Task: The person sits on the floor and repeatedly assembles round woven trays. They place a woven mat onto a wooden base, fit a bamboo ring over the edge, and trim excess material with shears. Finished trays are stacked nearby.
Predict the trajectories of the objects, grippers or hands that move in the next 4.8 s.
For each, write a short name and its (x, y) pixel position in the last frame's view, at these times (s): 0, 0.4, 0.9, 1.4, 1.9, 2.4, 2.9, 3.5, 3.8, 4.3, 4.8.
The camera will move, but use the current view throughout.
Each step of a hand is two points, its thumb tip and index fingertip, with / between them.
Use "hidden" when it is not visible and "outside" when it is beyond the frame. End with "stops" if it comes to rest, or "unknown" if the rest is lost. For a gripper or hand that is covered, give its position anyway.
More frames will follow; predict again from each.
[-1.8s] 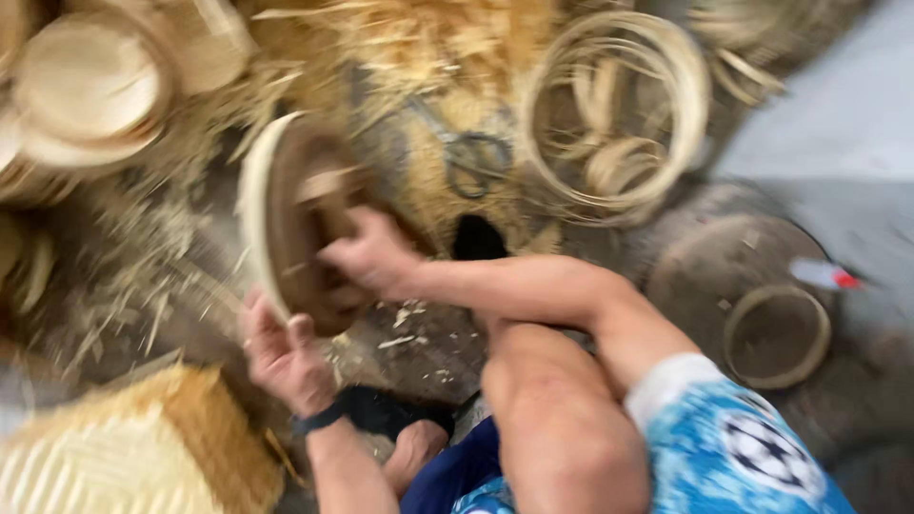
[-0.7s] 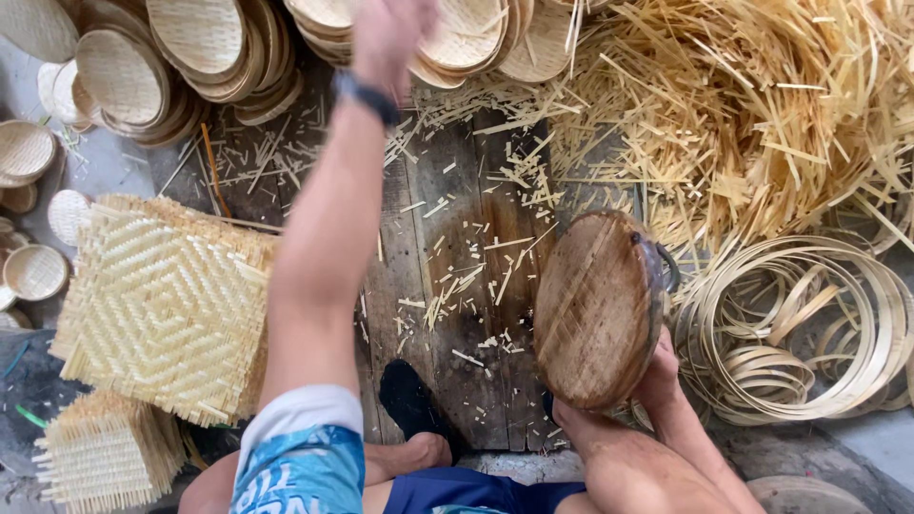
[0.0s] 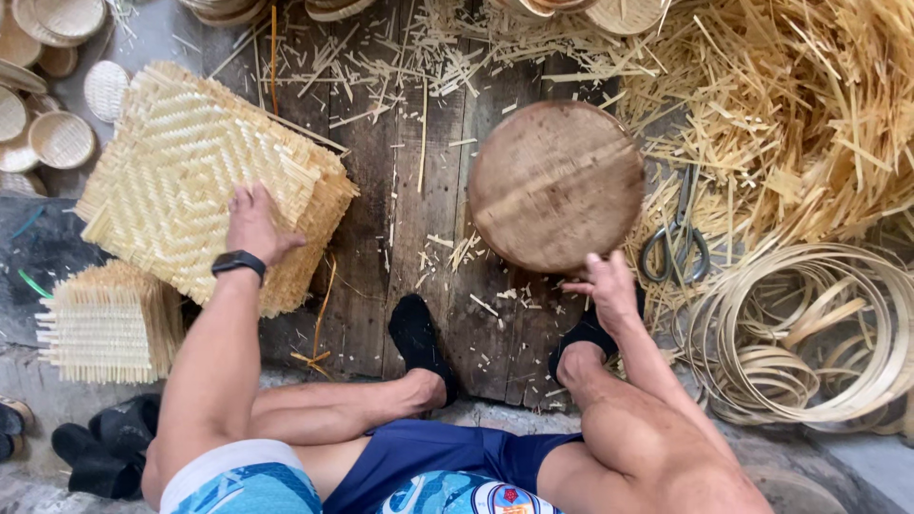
woven bamboo mat: (193, 178) (179, 147) (540, 194) (544, 190) (552, 189) (544, 189) (591, 194) (543, 194) (530, 177) (541, 163) (550, 181)
bamboo ring: hidden hidden hidden hidden hidden hidden hidden hidden hidden (819, 345) (858, 384)
left hand: (306, 241)/(251, 178) (222, 164)/(230, 169) (534, 295)/(553, 260) (456, 179)/(449, 171) (427, 182)/(455, 163) (454, 185)/(444, 177) (528, 252)/(527, 252) (475, 214)/(446, 199) (522, 275)/(523, 278) (529, 271)/(530, 272) (602, 321)/(593, 299)
right hand: (593, 257)/(588, 252) (585, 265)/(574, 263) (608, 228)/(613, 222) (631, 218)/(644, 224) (672, 197)/(689, 163) (623, 211)/(650, 194) (533, 240)/(547, 200) (535, 244)/(548, 201) (573, 242)/(595, 201) outside outside

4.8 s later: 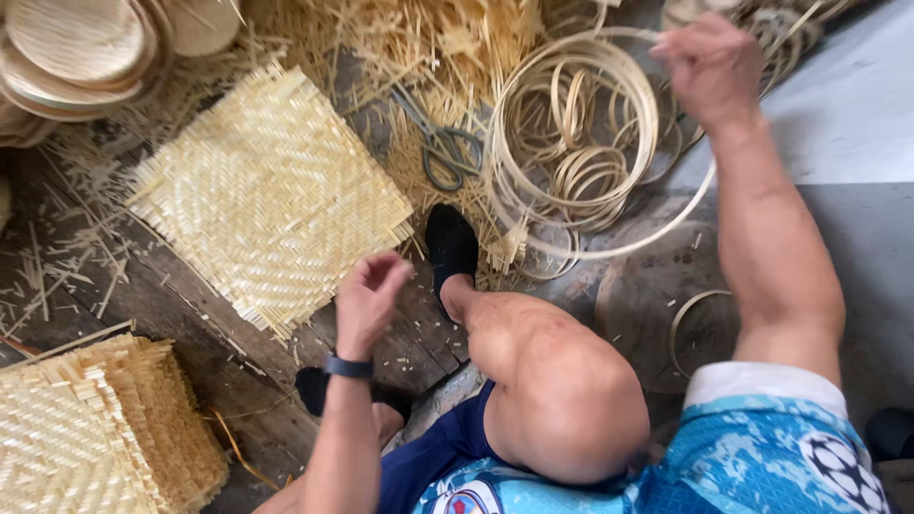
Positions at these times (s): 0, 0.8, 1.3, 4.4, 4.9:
woven bamboo mat: (269, 200) (269, 200) (269, 200) (308, 217) (329, 206)
bamboo ring: (603, 143) (376, 265) (268, 211) (315, 218) (333, 207)
left hand: (405, 267)/(393, 255) (85, 283)/(203, 319) (91, 300)/(133, 299) unknown
right hand: (658, 57)/(653, 54) (203, 290)/(213, 251) (336, 102)/(317, 139) (289, 248)/(275, 230) (282, 114)/(304, 119)

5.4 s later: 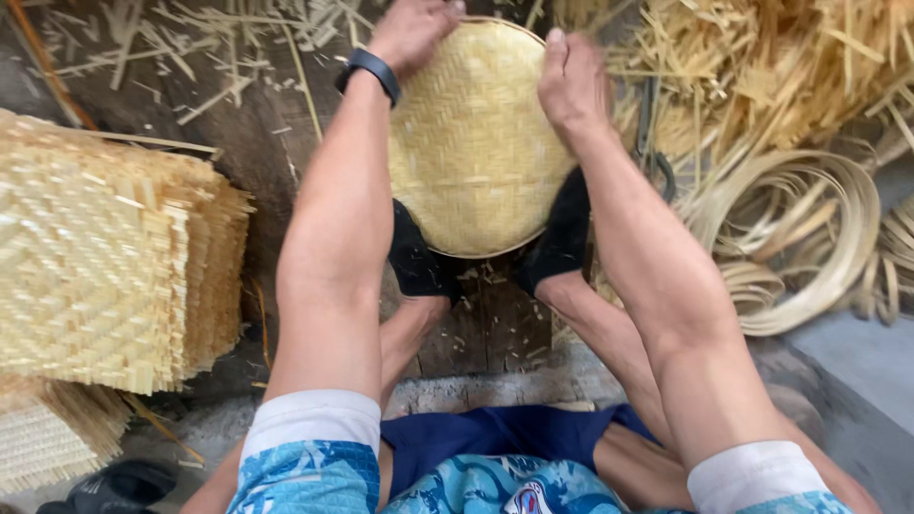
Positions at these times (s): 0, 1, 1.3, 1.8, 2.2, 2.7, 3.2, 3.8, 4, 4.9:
woven bamboo mat: (478, 138) (494, 136) (484, 124) (491, 127) (502, 108) (505, 165) (500, 181) (499, 167) stops
bamboo ring: (478, 138) (494, 139) (484, 127) (491, 126) (502, 108) (505, 165) (500, 181) (498, 167) stops
metal shears: (650, 150) (650, 150) (650, 150) (650, 150) (650, 150) (650, 150) (650, 150) (647, 159) (648, 209) (620, 150)
left hand: (460, 3)/(454, 7) (377, 77)/(391, 112) (358, 108)/(360, 122) (367, 107)/(378, 114) (323, 118)/(362, 106) (435, 153)/(387, 142) (473, 205)/(444, 154) (566, 191)/(521, 126) (565, 192)/(527, 131) (537, 221)/(550, 147)
right hand: (560, 9)/(564, 15) (492, 67)/(516, 30) (871, 195)/(896, 184) (614, 173)/(624, 154) (707, 109)/(640, 107) (583, 158)/(616, 123) (532, 201)/(536, 159) (631, 208)/(645, 189) (628, 227)/(649, 215) (628, 156)/(649, 161)

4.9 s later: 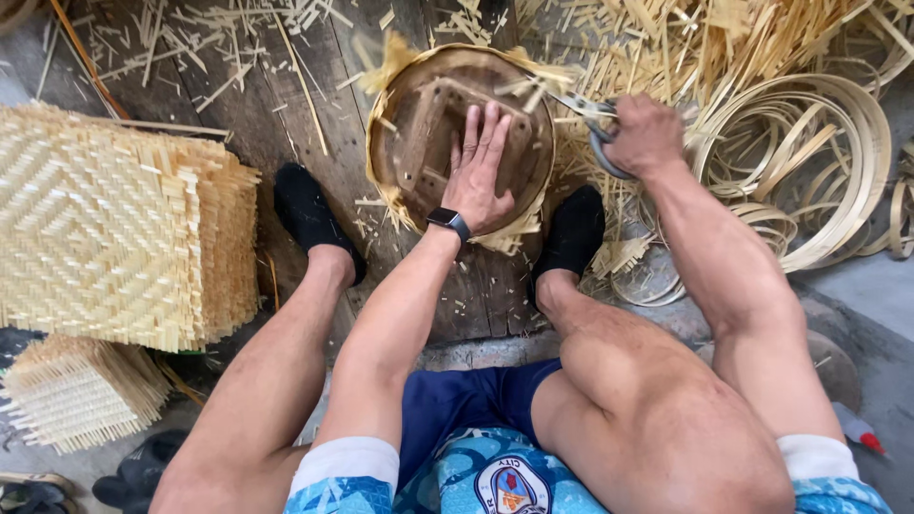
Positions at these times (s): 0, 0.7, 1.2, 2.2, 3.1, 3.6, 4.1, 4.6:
round wooden base: (463, 140) (463, 143) (461, 141) (458, 148) (455, 161) stops
woven bamboo mat: (463, 140) (462, 143) (460, 141) (458, 149) (454, 161) stops
bamboo ring: (463, 140) (462, 143) (460, 141) (458, 149) (454, 161) stops
metal shears: (593, 117) (557, 93) (561, 99) (568, 107) (540, 95) (549, 101) (549, 97) (551, 109)
left hand: (509, 189)/(505, 111) (479, 211)/(513, 152) (526, 166)/(474, 120) (499, 219)/(486, 151) (477, 236)/(482, 174) (516, 170)/(448, 114) (510, 185)/(456, 117) (506, 200)/(474, 121)
right hand: (599, 120)/(621, 122) (585, 106)/(603, 92) (575, 116)/(599, 96) (585, 114)/(609, 112) (580, 97)/(585, 87) (577, 116)/(595, 94) (561, 119)/(596, 85) (581, 125)/(595, 109)

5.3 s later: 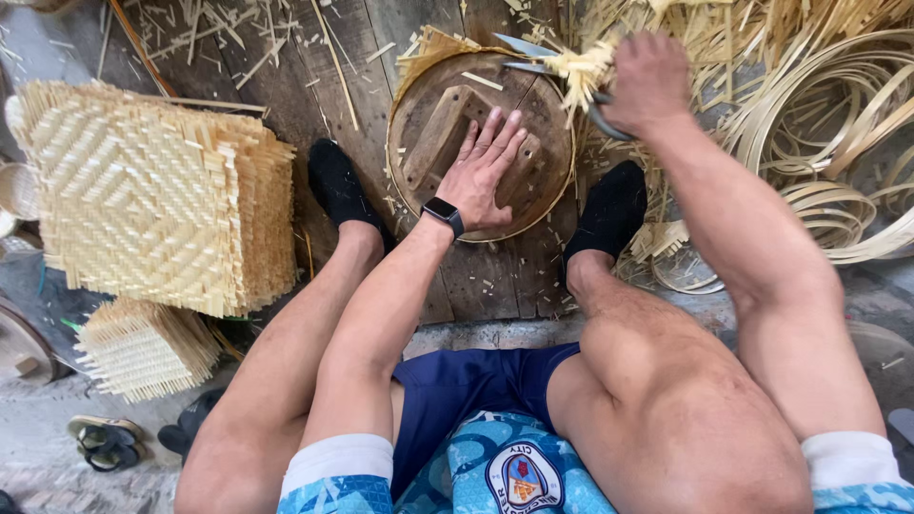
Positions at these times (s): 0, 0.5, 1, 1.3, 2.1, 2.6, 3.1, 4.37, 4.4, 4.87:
round wooden base: (481, 146) (477, 141) (487, 142) (483, 143) (487, 153) (481, 154) (482, 162) (488, 143) (490, 142) (489, 113)
woven bamboo mat: (481, 146) (477, 141) (487, 142) (483, 143) (487, 153) (481, 154) (485, 158) (484, 144) (486, 144) (485, 115)
bamboo ring: (481, 146) (477, 141) (487, 142) (483, 143) (487, 153) (481, 154) (485, 158) (484, 144) (486, 144) (485, 115)
metal shears: (574, 79) (574, 78) (597, 79) (603, 88) (573, 81) (692, 59) (678, 55) stops
left hand: (504, 209)/(522, 125) (546, 158)/(490, 118) (542, 192)/(495, 126) (528, 203)/(498, 132) (496, 232)/(513, 156) (507, 121)/(484, 132) (521, 69)/(515, 60) (406, 176)/(425, 204) (407, 173)/(425, 203) (476, 204)/(472, 203)
right hand: (605, 82)/(627, 57) (633, 89)/(630, 57) (636, 76)/(657, 76) (636, 72)/(642, 82) (619, 91)/(632, 70) (701, 83)/(718, 75) (566, 140)/(577, 143) (577, 151)/(585, 140) (578, 144)/(585, 133) (579, 128)/(588, 125)

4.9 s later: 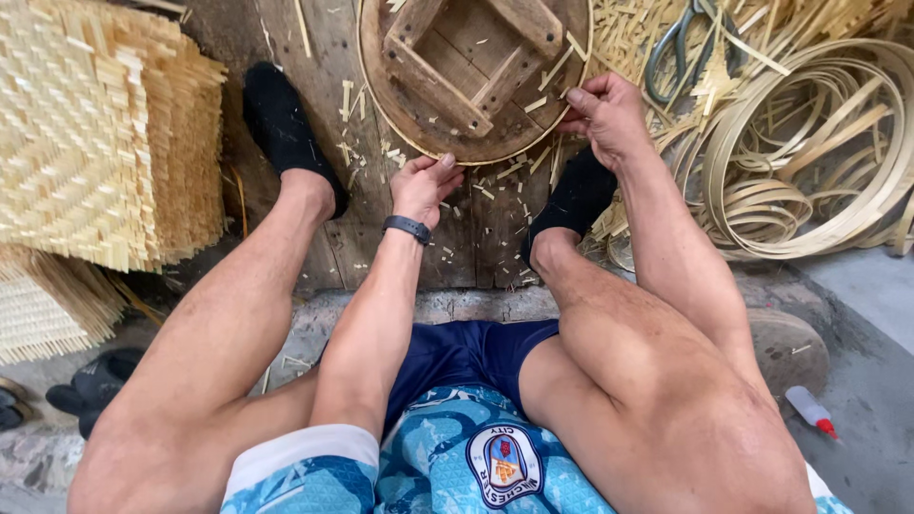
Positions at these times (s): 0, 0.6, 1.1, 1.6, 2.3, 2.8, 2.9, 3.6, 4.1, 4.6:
round wooden base: (476, 54) (474, 43) (584, 20) (588, 118) (529, 64) (491, 32) (491, 32) hidden hidden hidden
woven bamboo mat: (476, 54) (474, 44) outside hidden hidden hidden hidden hidden hidden hidden
bamboo ring: (476, 54) (474, 44) outside hidden hidden hidden hidden hidden hidden hidden
woven bamboo mat: (64, 136) (64, 136) (64, 136) (64, 136) outside outside outside (446, 49) (504, 30) (466, 46)
left hand: (448, 158)/(441, 157) (430, 114)/(421, 125) (474, 67)/outside outside (173, 71)/(49, 10) (142, 141)/(132, 143) (105, 122)/(118, 134) outside (399, 56)/(382, 57) (373, 72)/(351, 74)
right hand: (572, 88)/(582, 86) (524, 65)/(539, 32) (571, 74)/(563, 19) (648, 88)/(627, 53) (624, 111)/(602, 95) (551, 136)/(539, 145) (555, 136)/(544, 141) (679, 55)/(661, 34) (624, 65)/(641, 49) (501, 115)/(510, 39)

